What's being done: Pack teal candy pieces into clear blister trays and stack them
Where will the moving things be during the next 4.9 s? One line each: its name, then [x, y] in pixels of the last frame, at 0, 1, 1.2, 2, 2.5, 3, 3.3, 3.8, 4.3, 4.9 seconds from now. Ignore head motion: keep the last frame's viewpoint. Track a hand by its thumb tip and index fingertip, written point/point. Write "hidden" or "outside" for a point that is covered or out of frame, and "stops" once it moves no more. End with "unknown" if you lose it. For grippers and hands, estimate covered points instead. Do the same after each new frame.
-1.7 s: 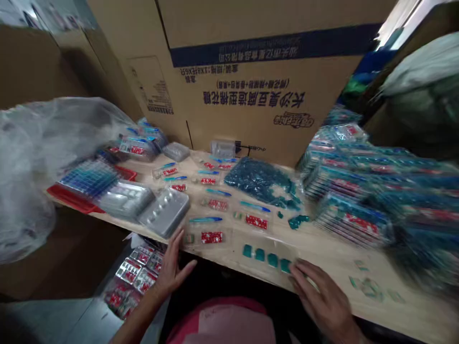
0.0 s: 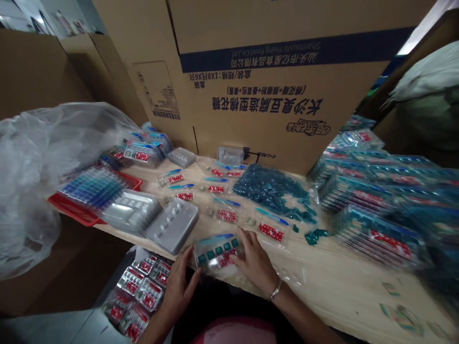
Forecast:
clear insert tray with five teal candies: [217, 252] [224, 253] [282, 242] [395, 229] stops
blister tray with red packet and blue tube: [219, 255] [226, 256] [288, 253] [395, 234] stops
blister tray with red packet and blue tube: [267, 226] [267, 226] [267, 226] [267, 226] [288, 261] [287, 263] [289, 263] [296, 269] [298, 276] [299, 278]
clear five-slot insert tray: [283, 277] [283, 277] [283, 277] [283, 277] [283, 277] [283, 277] [283, 277] [283, 277] [283, 277] [259, 259]
right hand: [234, 254]/[233, 229] [222, 291]/[215, 279] [310, 272]/[293, 253] [284, 263]/[276, 249] [318, 295]/[304, 280] [316, 296]/[303, 283] [314, 295]/[303, 282] [325, 266]/[315, 262] [315, 236]/[308, 237] [337, 272]/[327, 265]

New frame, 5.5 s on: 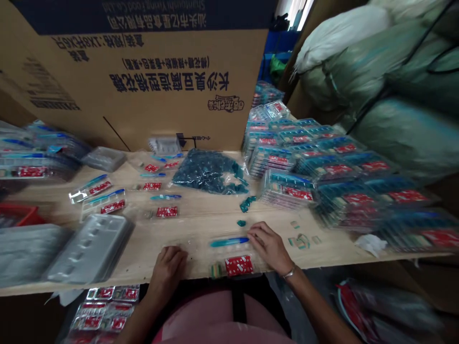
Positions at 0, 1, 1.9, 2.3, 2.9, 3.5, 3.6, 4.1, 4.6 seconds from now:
clear five-slot insert tray: [185, 253] [175, 250] [175, 250] [175, 250] [175, 250] [175, 250] [174, 251] [177, 246] [194, 237]
teal candy piece: [242, 223] [202, 280] [198, 272] [199, 274] [195, 276] [187, 262] [185, 248] [188, 241] [208, 233]
left hand: [185, 256]/[188, 256] [201, 282]/[198, 278] [196, 277]/[197, 282] [198, 277]/[197, 278] [195, 273]/[192, 282] [185, 258]/[187, 270] [183, 253]/[183, 256] [185, 256]/[185, 261] [209, 237]/[213, 237]
right hand: [250, 235]/[244, 236] [209, 282]/[204, 282] [192, 276]/[204, 270] [206, 282]/[203, 278] [200, 279]/[201, 277] [193, 265]/[191, 265] [192, 252]/[188, 254] [190, 245]/[186, 246] [246, 214]/[244, 213]

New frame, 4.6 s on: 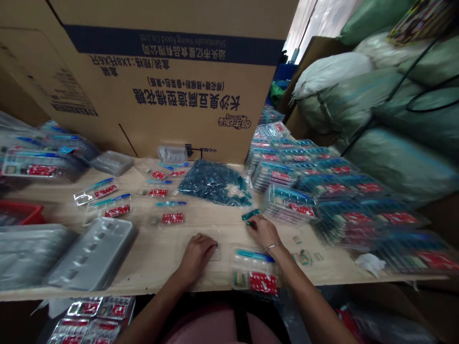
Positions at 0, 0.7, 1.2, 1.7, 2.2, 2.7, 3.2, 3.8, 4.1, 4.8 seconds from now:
blister tray with red packet and blue tube: [256, 273] [260, 268] [270, 255] stops
teal candy piece: hidden [245, 214] [217, 275] [209, 269] [206, 270] [206, 244] hidden hidden hidden hidden
teal candy piece: hidden hidden hidden hidden hidden hidden hidden [234, 228] [222, 241] [199, 248]
left hand: [215, 248]/[219, 247] [246, 216]/[247, 216] [223, 280]/[221, 278] [213, 275]/[214, 271] [205, 273]/[210, 272] [195, 261]/[198, 258] [209, 258]/[213, 248] [237, 232]/[242, 228] [226, 245]/[218, 247] [187, 263]/[190, 264]
right hand: [251, 226]/[249, 225] [256, 255]/[251, 250] [223, 278]/[220, 274] [213, 273]/[212, 271] [207, 274]/[213, 274] [206, 247]/[206, 248] [249, 220]/[243, 215] [247, 230]/[243, 231] [224, 247]/[223, 242] [196, 253]/[194, 250]

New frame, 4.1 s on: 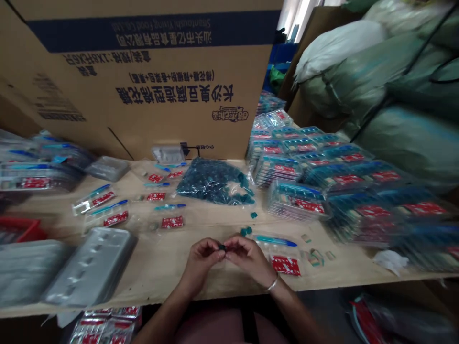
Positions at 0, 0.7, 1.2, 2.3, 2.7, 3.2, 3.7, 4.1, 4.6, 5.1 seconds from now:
teal candy piece: [222, 247] [199, 254] hidden [197, 256] [197, 256] [197, 256] [197, 256] [197, 256] hidden hidden
teal candy piece: [243, 231] [243, 231] [243, 233] [207, 275] [206, 277] [188, 251] [191, 255] hidden hidden hidden
teal candy piece: [249, 229] [249, 229] [249, 229] [249, 229] [249, 229] [249, 229] [248, 230] [216, 247] [189, 253] [180, 254]
left hand: [225, 253]/[218, 254] [187, 271]/[190, 271] [200, 262]/[204, 255] [207, 283]/[206, 282] [203, 283]/[203, 281] [182, 266]/[184, 262] [186, 259]/[191, 253] [198, 265]/[198, 255] [174, 276]/[175, 271] [175, 272]/[177, 266]
right hand: [224, 254]/[223, 248] [197, 259]/[195, 256] [247, 236]/[240, 236] [214, 279]/[209, 277] [210, 280]/[203, 273] [192, 261]/[188, 264] [248, 223]/[241, 223] [221, 251]/[218, 248] [188, 262]/[186, 261] [182, 256]/[179, 258]

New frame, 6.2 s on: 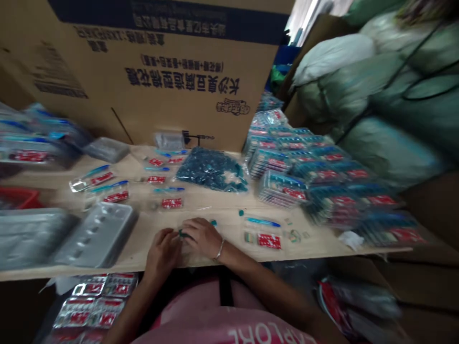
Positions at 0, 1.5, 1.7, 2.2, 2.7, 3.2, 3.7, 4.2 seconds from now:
blister tray with red packet and blue tube: [263, 234] [233, 229] [231, 231] [224, 237] [301, 224] [339, 193] [360, 194] [346, 191]
clear five-slot insert tray: [196, 229] [233, 225] [230, 224] [222, 231] [301, 216] [338, 189] [360, 189] [345, 187]
teal candy piece: [214, 223] [251, 223] [245, 222] hidden hidden hidden hidden hidden
teal candy piece: hidden [224, 225] [221, 224] [221, 231] [299, 216] hidden hidden hidden
teal candy piece: [181, 232] [218, 227] [217, 224] [219, 230] [297, 213] hidden hidden hidden
left hand: [182, 241]/[183, 236] [214, 229]/[213, 218] [211, 226]/[211, 212] [215, 230]/[212, 220] [262, 202]/[270, 190] [298, 201]/[305, 184] [354, 203]/[355, 193] [239, 208]/[237, 201]
right hand: [187, 239]/[185, 238] [252, 226]/[253, 209] [248, 221]/[244, 210] [230, 258]/[228, 230] [306, 242]/[308, 217] [343, 209]/[334, 189] [346, 230]/[348, 229] [332, 238]/[333, 235]

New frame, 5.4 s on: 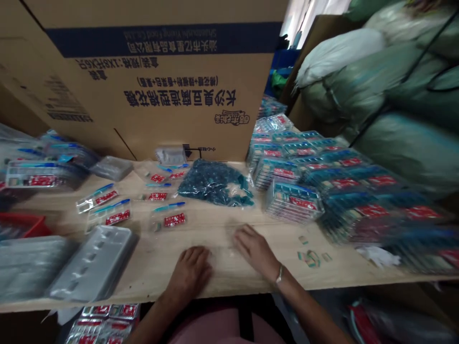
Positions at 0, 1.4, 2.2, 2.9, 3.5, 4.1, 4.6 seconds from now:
teal candy piece: hidden hidden [215, 231] [218, 272] [217, 253] stops
teal candy piece: hidden hidden hidden hidden hidden [237, 230] [229, 241]
left hand: [206, 265]/[210, 253] [200, 278]/[201, 262] [217, 234]/[215, 233] [221, 272]/[220, 276] [214, 260]/[219, 257] [213, 261]/[215, 252] [212, 257]/[213, 256]
right hand: [236, 237]/[232, 241] [251, 230]/[250, 220] [256, 224]/[253, 227] [221, 275]/[215, 271] [236, 229]/[234, 231] [235, 229]/[234, 232] [229, 245]/[226, 241]

